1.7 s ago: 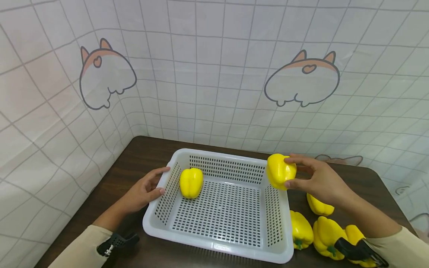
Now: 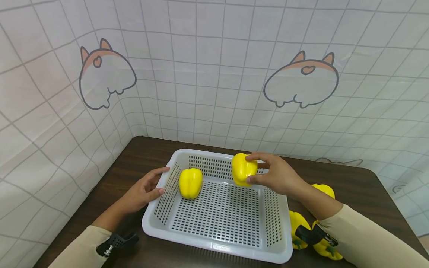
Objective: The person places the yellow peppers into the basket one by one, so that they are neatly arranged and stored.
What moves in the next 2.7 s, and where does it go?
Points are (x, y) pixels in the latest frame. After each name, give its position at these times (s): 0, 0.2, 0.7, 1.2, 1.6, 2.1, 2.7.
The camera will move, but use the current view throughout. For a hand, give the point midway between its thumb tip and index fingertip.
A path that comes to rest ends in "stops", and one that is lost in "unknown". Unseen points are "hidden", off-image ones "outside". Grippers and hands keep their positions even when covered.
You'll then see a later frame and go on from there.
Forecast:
yellow bell pepper: (244, 170) (241, 170) (234, 171) (227, 172) (222, 174) (217, 179) (214, 182)
right hand: (245, 168) (242, 168) (234, 169) (227, 171) (222, 173) (217, 177) (214, 181)

